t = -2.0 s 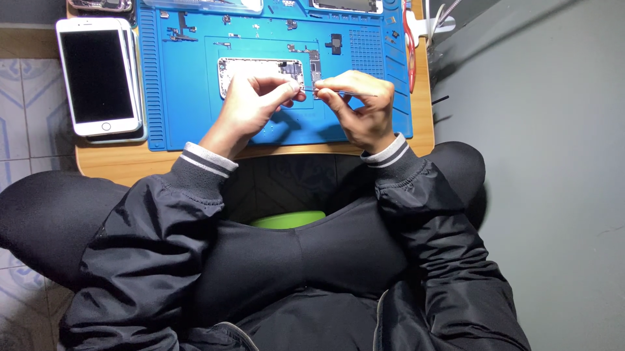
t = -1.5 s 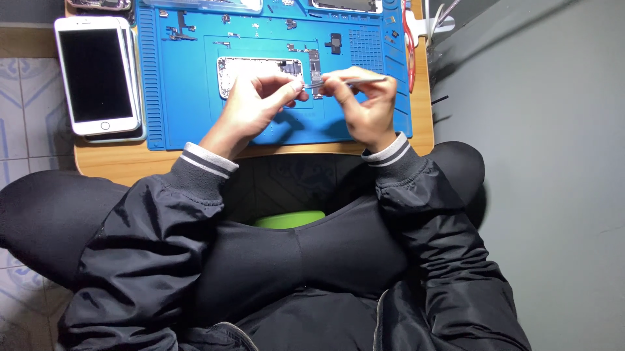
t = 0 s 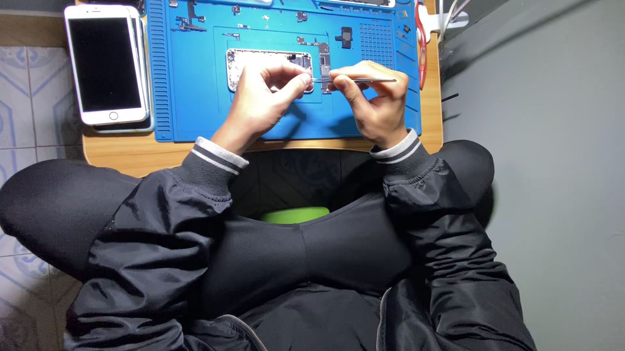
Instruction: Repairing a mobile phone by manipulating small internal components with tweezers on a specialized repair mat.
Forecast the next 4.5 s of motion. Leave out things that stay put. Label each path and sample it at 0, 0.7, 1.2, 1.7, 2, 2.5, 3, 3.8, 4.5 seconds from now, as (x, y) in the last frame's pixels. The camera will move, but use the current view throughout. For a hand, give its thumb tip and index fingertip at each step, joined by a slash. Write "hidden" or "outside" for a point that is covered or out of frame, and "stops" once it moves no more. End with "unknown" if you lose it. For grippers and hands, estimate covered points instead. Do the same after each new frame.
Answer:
left hand: (309, 77)/(312, 84) (308, 81)/(311, 91) (311, 80)/(312, 90) (311, 80)/(313, 89) (309, 83)/(311, 90) (311, 82)/(314, 90) (310, 86)/(313, 96) (309, 85)/(312, 90) (309, 82)/(311, 89)

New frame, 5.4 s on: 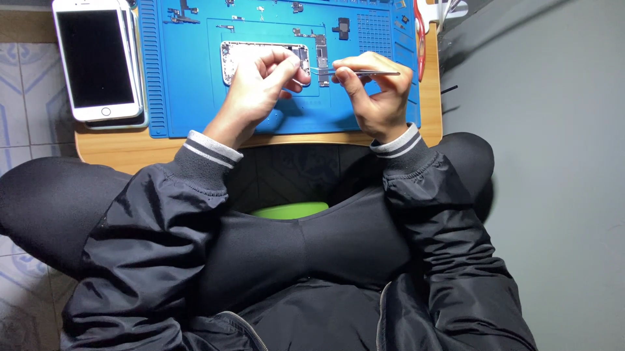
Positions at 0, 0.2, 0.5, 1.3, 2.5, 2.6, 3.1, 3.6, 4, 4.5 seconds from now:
metal tweezers: (356, 73) (357, 73) (355, 74) (351, 77) (355, 77) (356, 77) (355, 79) (355, 82) (360, 67) (336, 80)
left hand: (298, 56)/(301, 73) (289, 49)/(296, 67) (299, 59)/(304, 75) (308, 70)/(311, 77) (309, 74)/(312, 76) (308, 75)/(312, 77) (310, 74)/(310, 82) (309, 75)/(311, 82) (290, 76)/(290, 71) (289, 87)/(291, 82)
right hand: (341, 67)/(335, 66) (342, 66)/(336, 64) (339, 68)/(334, 64) (333, 73)/(329, 70) (338, 73)/(334, 70) (338, 73)/(334, 72) (336, 75)/(332, 72) (334, 78)/(331, 75) (346, 60)/(339, 64) (324, 74)/(318, 83)

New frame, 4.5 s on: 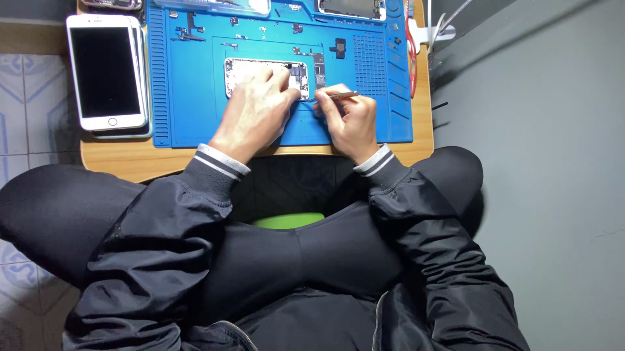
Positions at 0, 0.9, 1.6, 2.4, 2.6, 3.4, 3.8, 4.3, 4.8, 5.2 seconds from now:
metal tweezers: (332, 97) (331, 91) (334, 90) (329, 95) (330, 95) (399, 54) (401, 46) (384, 55) stops
left hand: (288, 102)/(290, 98) (290, 95)/(291, 100) (287, 100)/(291, 100) (288, 101)/(291, 98) (287, 100)/(291, 98) (283, 92)/(286, 98) (273, 93)/(280, 101) stops
right hand: (321, 91)/(315, 99) (319, 87)/(314, 94) (324, 86)/(318, 92) (320, 91)/(314, 93) (320, 91)/(313, 92) (389, 48)/(382, 42) (395, 44)/(388, 39) (384, 62)/(378, 49) (386, 69)/(378, 63) (381, 65)/(377, 56)

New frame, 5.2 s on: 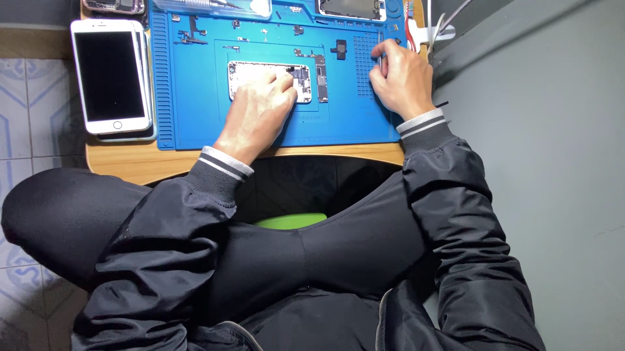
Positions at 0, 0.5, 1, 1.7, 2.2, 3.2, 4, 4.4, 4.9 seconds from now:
small blue screwdriver: hidden hidden hidden hidden hidden outside (377, 71) (373, 67) (344, 72)
left hand: (276, 94)/(285, 103) (277, 95)/(286, 102) (279, 96)/(286, 102) (276, 95)/(285, 103) (287, 97)/(285, 100) (294, 100)/(296, 99) (292, 102)/(298, 96) (290, 102)/(297, 98) (281, 103)/(297, 97)
right hand: (382, 66)/(377, 57) (382, 62)/(377, 51) (383, 67)/(379, 55) (383, 68)/(378, 58) (367, 22)/(366, 24) outside (375, 67)/(382, 64) (368, 73)/(380, 57) (332, 82)/(359, 61)

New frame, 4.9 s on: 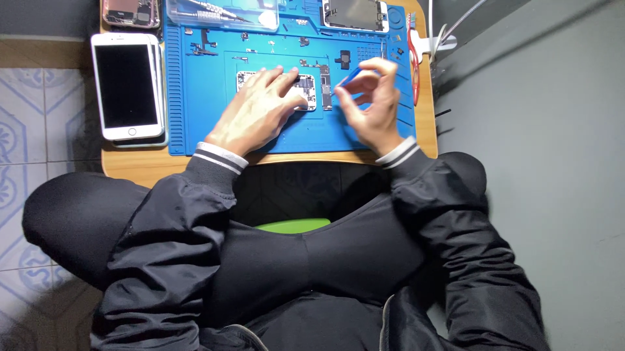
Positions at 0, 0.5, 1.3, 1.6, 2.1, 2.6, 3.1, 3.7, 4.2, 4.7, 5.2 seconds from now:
small blue screwdriver: (347, 80) (324, 92) (316, 92) (316, 94) (320, 92) (323, 88) (320, 87) stops
right hand: (335, 89)/(361, 69) (314, 102)/(335, 84) (312, 101)/(320, 83) (313, 96)/(318, 90) (314, 90)/(324, 91) (319, 86)/(325, 86) (314, 85)/(323, 90) (317, 84)/(315, 76) (313, 90)/(320, 85) (316, 88)/(318, 74) (315, 89)/(313, 76)

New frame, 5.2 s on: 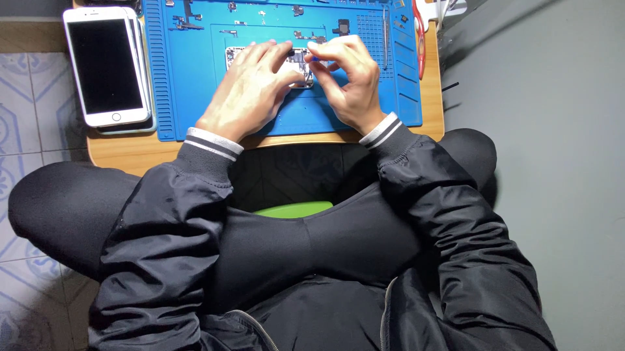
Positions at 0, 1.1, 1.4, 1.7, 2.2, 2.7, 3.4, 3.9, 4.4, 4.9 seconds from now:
small blue screwdriver: (313, 59) (312, 64) (313, 64) (310, 66) (312, 63) (312, 67) (314, 70) stops
left hand: (287, 87)/(300, 82) (292, 86)/(296, 79) (294, 85)/(294, 77) (292, 84)/(302, 68) (292, 84)/(299, 67) (293, 85)/(302, 71) (292, 86)/(300, 74) (298, 85)/(300, 75) (294, 87)/(299, 80) (297, 87)/(302, 76)
right hand: (311, 62)/(308, 47) (307, 64)/(310, 54) (307, 65)/(310, 54) (306, 67)/(308, 56) (307, 66)/(311, 51) (304, 70)/(310, 56) (305, 73)/(313, 62) (307, 75)/(314, 63) (309, 71)/(313, 60) (308, 73)/(315, 65)

